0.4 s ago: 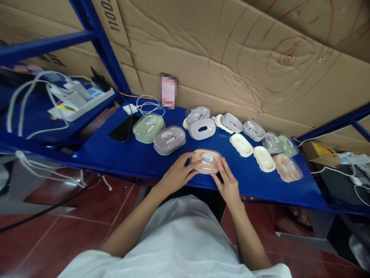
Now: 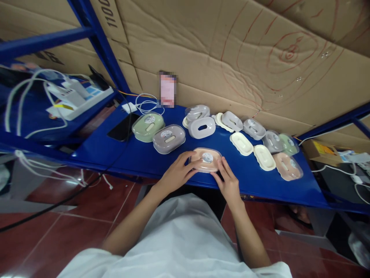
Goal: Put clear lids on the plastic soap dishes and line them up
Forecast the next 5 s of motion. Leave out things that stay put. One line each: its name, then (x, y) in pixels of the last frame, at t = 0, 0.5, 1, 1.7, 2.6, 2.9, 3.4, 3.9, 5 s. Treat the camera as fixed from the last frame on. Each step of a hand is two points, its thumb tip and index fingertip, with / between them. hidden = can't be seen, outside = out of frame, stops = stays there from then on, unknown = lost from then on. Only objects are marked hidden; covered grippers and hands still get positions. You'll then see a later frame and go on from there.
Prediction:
pink soap dish: (205, 161) (187, 161) (183, 149) (185, 145) stops
clear lid with sticker: (206, 158) (187, 157) (183, 146) (185, 142) stops
grey slotted soap dish: (202, 127) (203, 127) (212, 140) (213, 161) (210, 167) (207, 167) (212, 164) (210, 159) (213, 163)
grey slotted soap dish: (232, 121) (232, 121) (232, 121) (232, 120) (213, 156) (212, 155) (219, 142) stops
cream soap dish tray: (242, 144) (242, 144) (242, 144) (242, 144) (242, 144) (242, 144) (244, 148) (233, 168) (213, 169)
left hand: (196, 170)/(203, 161) (181, 172)/(181, 164) (180, 159)/(177, 152) (204, 172)/(207, 169) (202, 171)/(205, 163) (202, 171)/(204, 162) (203, 175)/(205, 172) (203, 171)/(205, 167) (202, 174)/(210, 170)
right hand: (214, 174)/(219, 159) (208, 148)/(203, 136) (215, 148)/(209, 144) (234, 132)/(234, 125) (210, 177)/(207, 164) (210, 177)/(205, 164) (232, 152)/(232, 142) (229, 185)/(223, 177) (220, 179)/(220, 169)

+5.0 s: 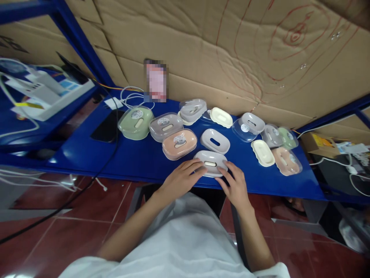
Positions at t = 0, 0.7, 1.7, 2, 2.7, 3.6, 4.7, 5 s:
grey slotted soap dish: (210, 164) (208, 160) (208, 169) (208, 168) (211, 168) (134, 120) stops
grey slotted soap dish: (215, 141) (215, 141) (215, 141) (215, 141) (215, 141) (215, 141) (214, 155) (215, 154)
cream soap dish tray: (221, 117) (221, 117) (221, 117) (221, 117) (221, 117) (221, 117) (226, 138) (230, 160)
clear lid with sticker: (244, 130) (244, 128) (208, 164) (209, 164) (211, 164) (134, 114) stops
left hand: (199, 175)/(207, 171) (199, 173)/(203, 168) (200, 176)/(201, 162) (200, 175)/(203, 160) (200, 176)/(206, 162) (146, 132)/(125, 117) (209, 166)/(215, 163) (214, 166)/(220, 162)
right hand: (218, 179)/(217, 169) (237, 138)/(248, 124) (211, 179)/(209, 166) (210, 181)/(210, 166) (212, 181)/(215, 167) (215, 177)/(214, 164) (230, 149)/(226, 144) (239, 165)/(234, 155)

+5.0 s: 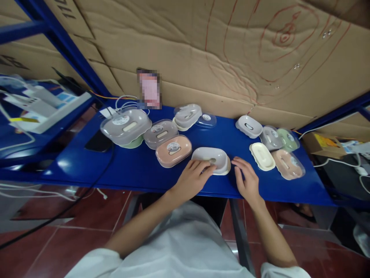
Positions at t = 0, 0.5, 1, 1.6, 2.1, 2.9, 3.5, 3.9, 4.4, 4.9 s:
pink soap dish: (173, 151) (173, 151) (173, 151) (173, 151) (173, 151) (173, 152) (177, 154) (194, 145) (193, 125) (193, 125)
clear lid with sticker: (173, 148) (173, 148) (173, 148) (173, 148) (173, 148) (173, 149) (176, 150) (194, 142) (196, 129) (198, 116)
grey slotted soap dish: (210, 160) (216, 160) (208, 161) (206, 163) (208, 167) (217, 155) (235, 139) stops
grey slotted soap dish: (188, 116) (188, 116) (188, 116) (188, 116) (188, 116) (188, 116) (191, 118) (209, 123) (209, 139) (212, 158)
cream soap dish tray: (227, 165) (216, 171) hidden hidden hidden hidden hidden hidden hidden hidden
cream soap dish tray: (181, 126) (181, 126) (181, 126) (181, 126) (181, 126) (181, 126) (181, 126) (181, 126) (188, 119) (187, 128)
clear lid with sticker: (206, 120) (206, 120) (206, 120) (213, 129) (212, 159) (218, 152) (235, 136) stops
left hand: (210, 173)/(215, 167) (209, 172)/(215, 164) (200, 174)/(207, 168) (200, 176)/(205, 169) (200, 175)/(201, 156) (193, 172)/(197, 163) (179, 172)/(183, 162) (192, 164)/(201, 152) (189, 128)/(192, 129) (175, 140)/(180, 133)
right hand: (236, 170)/(230, 161) (226, 174)/(221, 163) (220, 177)/(212, 167) (213, 137)/(215, 128) (225, 173)/(221, 160) (225, 166)/(223, 153) (194, 131)/(191, 126) (212, 131)/(212, 129) (212, 149)/(212, 142) (213, 160)/(209, 157)

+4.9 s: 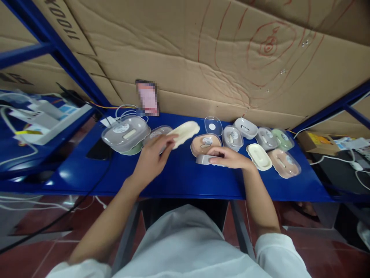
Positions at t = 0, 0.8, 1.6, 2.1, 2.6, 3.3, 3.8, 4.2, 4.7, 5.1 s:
grey slotted soap dish: (208, 160) (190, 158) (187, 162) (187, 163) (188, 166) (187, 169) (187, 169) (188, 169) (190, 167) (204, 151)
cream soap dish tray: (183, 134) (178, 174) hidden hidden hidden hidden hidden hidden hidden hidden
clear lid with sticker: (213, 126) (213, 126) (211, 127) (210, 147) (217, 152) (187, 165) (188, 165) (188, 164) (191, 163) (204, 147)
left hand: (173, 145)/(177, 139) (181, 173)/(185, 160) (180, 172)/(183, 167) (181, 174)/(181, 170) (181, 175)/(182, 172) (183, 179)/(184, 164) (183, 178)/(184, 163) (183, 178)/(184, 164) (183, 176)/(184, 161) (182, 174)/(183, 158)
right hand: (210, 163)/(206, 160) (191, 173)/(184, 161) (207, 141)/(206, 135) (225, 148)/(223, 143) (211, 160)/(216, 152) (198, 180)/(188, 170) (198, 180)/(190, 169) (198, 181)/(190, 169) (199, 178)/(192, 165) (208, 162)/(205, 148)

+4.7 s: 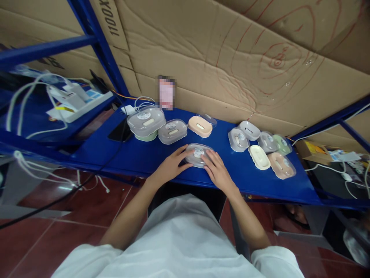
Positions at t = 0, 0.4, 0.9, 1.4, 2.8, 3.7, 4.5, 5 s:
grey slotted soap dish: (199, 157) (212, 145) (215, 130) stops
grey slotted soap dish: (249, 130) (249, 130) (249, 130) (249, 130) (205, 142) (207, 140) (205, 141) (204, 140)
cream soap dish tray: (260, 157) (260, 157) (260, 157) (231, 158) (202, 147) hidden hidden hidden
clear lid with sticker: (199, 153) (212, 141) (215, 127) stops
clear lid with sticker: hidden hidden hidden hidden (242, 129) (246, 133) (206, 136) (205, 137)
left hand: (192, 164)/(193, 151) (192, 162)/(194, 148) (202, 159)/(204, 156) (209, 167)/(219, 159) (195, 149)/(199, 145) (197, 148)/(203, 145) (197, 152)/(203, 132) (197, 150)/(201, 139)
right hand: (206, 167)/(201, 155) (214, 155)/(213, 143) (231, 136)/(236, 125) (230, 177)/(227, 166) (207, 157)/(203, 149) (246, 142)/(248, 134) (214, 153)/(211, 140) (213, 152)/(206, 147)

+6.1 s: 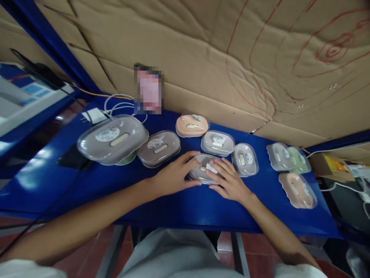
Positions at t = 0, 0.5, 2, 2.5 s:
grey slotted soap dish: (205, 170) (206, 171) (226, 149) (226, 149)
clear lid with sticker: (206, 166) (207, 167) (226, 146) (226, 146)
left hand: (199, 183)/(201, 167) (195, 184)/(202, 168) (192, 162)/(197, 157) (191, 160)/(194, 160)
right hand: (210, 186)/(205, 171) (210, 188)/(203, 175) (195, 139)/(189, 122) (195, 143)/(185, 136)

